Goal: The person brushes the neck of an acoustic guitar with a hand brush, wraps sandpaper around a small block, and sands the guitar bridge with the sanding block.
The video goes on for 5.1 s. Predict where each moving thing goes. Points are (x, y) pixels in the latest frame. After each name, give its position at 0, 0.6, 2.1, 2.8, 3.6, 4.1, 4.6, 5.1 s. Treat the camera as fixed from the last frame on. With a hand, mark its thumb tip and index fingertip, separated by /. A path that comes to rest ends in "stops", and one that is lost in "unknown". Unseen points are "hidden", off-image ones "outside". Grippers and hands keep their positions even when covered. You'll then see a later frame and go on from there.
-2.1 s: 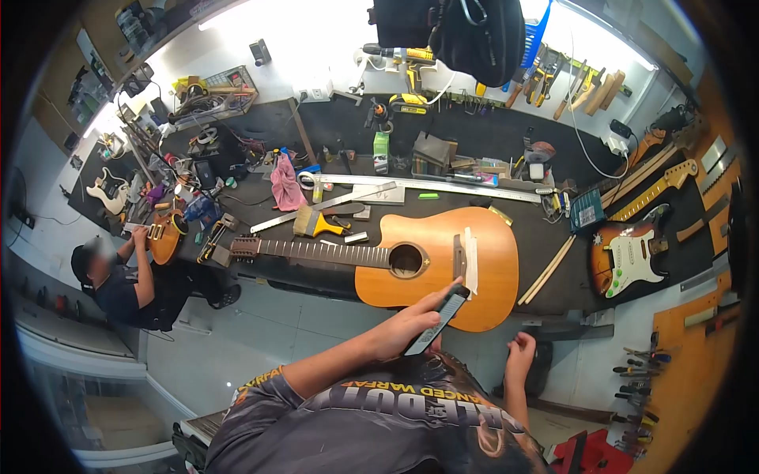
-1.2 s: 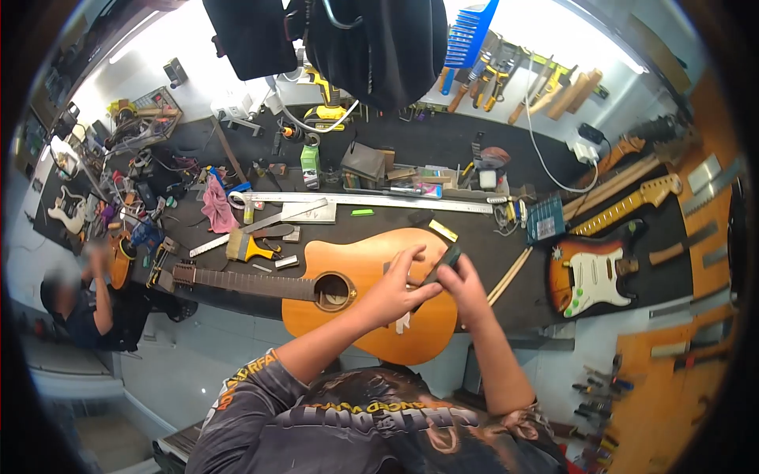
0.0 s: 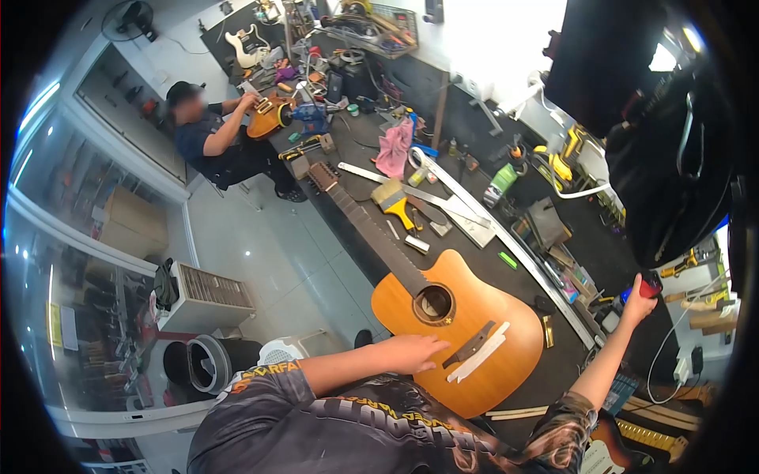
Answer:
left hand: (433, 367)/(447, 345) (347, 340)/(363, 322) (324, 194)/(337, 183) (324, 195)/(337, 182) (291, 234)/(299, 238) (256, 274)/(266, 278) (248, 277)/(253, 282) (263, 272)/(267, 280)
right hand: (639, 273)/(656, 297) (382, 330)/(387, 314) (336, 237)/(342, 234) (323, 238)/(330, 237) (278, 329)/(283, 322) (265, 322)/(268, 316) (250, 327)/(255, 319) (250, 333)/(256, 326)

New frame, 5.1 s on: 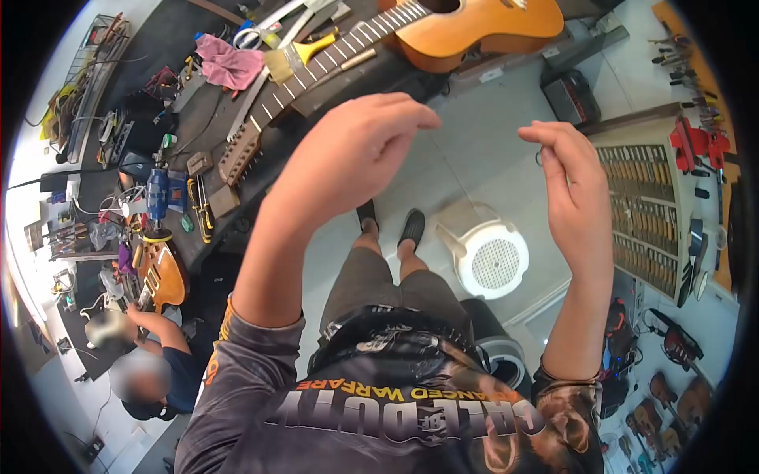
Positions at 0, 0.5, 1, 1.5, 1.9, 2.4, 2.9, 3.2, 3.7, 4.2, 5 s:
left hand: (406, 131)/(425, 123) (395, 175)/(408, 163) (309, 255)/(311, 252) (297, 287)/(301, 281) (314, 260)/(308, 244) (367, 282)/(332, 252) (350, 269)/(337, 214) (340, 191)/(340, 169) (269, 130)/(270, 112) (260, 127)/(245, 98) (284, 69)/(287, 58)
right hand: (547, 153)/(530, 139) (480, 161)/(466, 154) (426, 217)/(424, 209) (396, 177)/(395, 168) (423, 153)/(420, 151) (444, 147)/(438, 146) (427, 152)/(415, 154) (410, 150)/(403, 151) (291, 115)/(285, 116) (206, 127)/(241, 136) (311, 81)/(296, 81)

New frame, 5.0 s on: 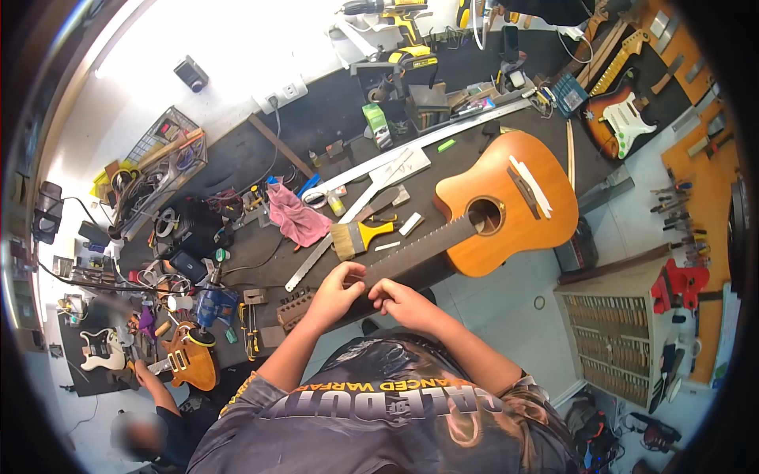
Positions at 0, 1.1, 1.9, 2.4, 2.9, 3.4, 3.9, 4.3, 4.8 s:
yellow-handled paintbrush: (358, 236) (357, 236) (310, 274) (323, 291) (306, 302) (278, 304) (260, 314) (256, 303) (286, 306)
left hand: (364, 285)/(365, 271) (405, 299)/(396, 305) (318, 272)/(300, 258) (321, 292)/(312, 280) (308, 297)/(300, 288) (276, 308)/(273, 298) (258, 314)/(258, 302) (264, 306)/(260, 293) (289, 306)/(286, 293)
right hand: (384, 302)/(372, 298) (386, 234)/(383, 225) (387, 292)/(375, 272) (435, 273)/(429, 258) (428, 277)/(424, 260) (419, 285)/(421, 265) (414, 293)/(418, 273) (414, 295)/(419, 276) (431, 285)/(429, 272)

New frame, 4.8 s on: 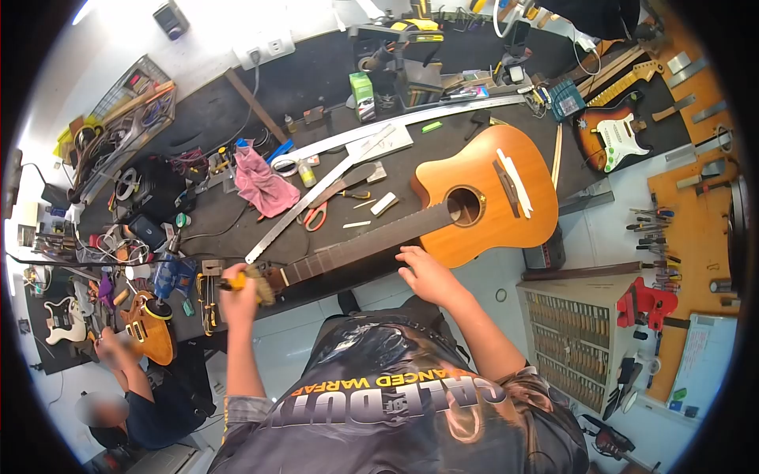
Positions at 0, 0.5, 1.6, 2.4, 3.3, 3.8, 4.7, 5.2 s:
yellow-handled paintbrush: (245, 282) (436, 210) (399, 211) (276, 213) stops
small metal sanding block with sandpaper: (384, 205) (384, 205) (384, 205) (384, 205) (388, 204) (401, 191) (456, 214) (470, 220)
left hand: (249, 282)/(247, 268) (447, 211)/(446, 197) (421, 209)/(422, 184) (316, 207)/(320, 192) (384, 212)/(381, 199) (405, 192)/(402, 186) (452, 220)/(449, 213) (470, 228)/(473, 211)
right hand: (401, 272)/(400, 259) (489, 233)/(482, 229) (503, 206)/(501, 183) (501, 209)/(503, 188) (494, 242)/(498, 229) (437, 220)/(437, 209) (462, 217)/(458, 216) (475, 224)/(469, 223)

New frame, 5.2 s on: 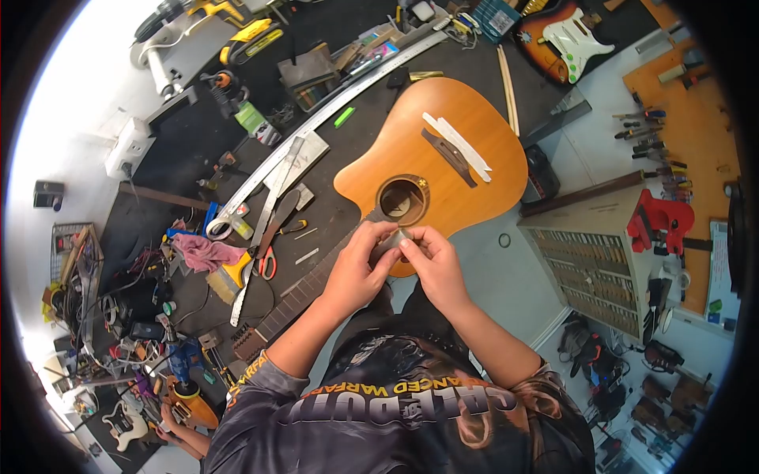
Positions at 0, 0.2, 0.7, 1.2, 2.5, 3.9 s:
small metal sanding block with sandpaper: (395, 239) (419, 241) (467, 252) (457, 181) (435, 172) (498, 189)
left hand: (396, 250)/(394, 228) (415, 258)/(420, 235) (457, 264)/(470, 242) (453, 188)/(459, 171) (446, 179)/(435, 163) (495, 194)/(496, 184)
right hand: (405, 240)/(399, 238) (423, 242)/(416, 241) (473, 265)/(463, 265) (468, 349)/(456, 333) (444, 250)/(441, 235) (501, 197)/(496, 190)

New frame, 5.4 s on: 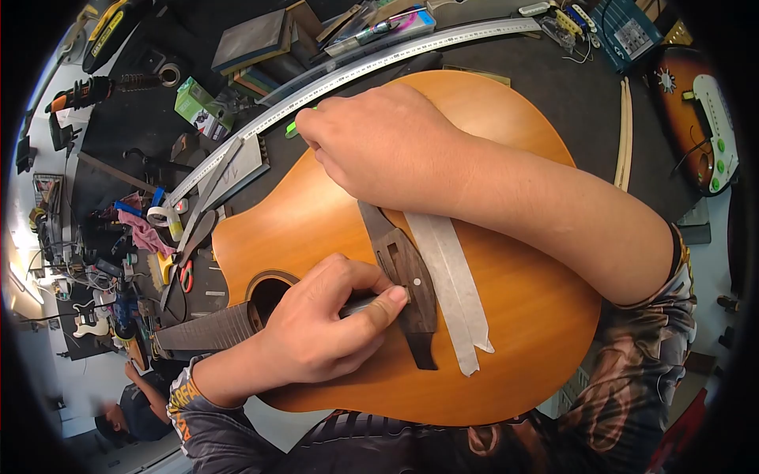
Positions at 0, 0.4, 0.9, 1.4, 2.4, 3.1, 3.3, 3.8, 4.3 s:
small metal sanding block with sandpaper: (370, 305) (370, 302) (379, 323) (378, 321) (376, 320) (377, 276) (377, 276) (371, 271) (369, 255)
left hand: (385, 311)/(403, 298) (381, 309)/(407, 295) (390, 323)/(418, 314) (390, 326)/(415, 319) (393, 326)/(416, 315) (378, 282)/(397, 266) (369, 279)/(398, 266) (373, 271)/(393, 259) (368, 273)/(386, 263)

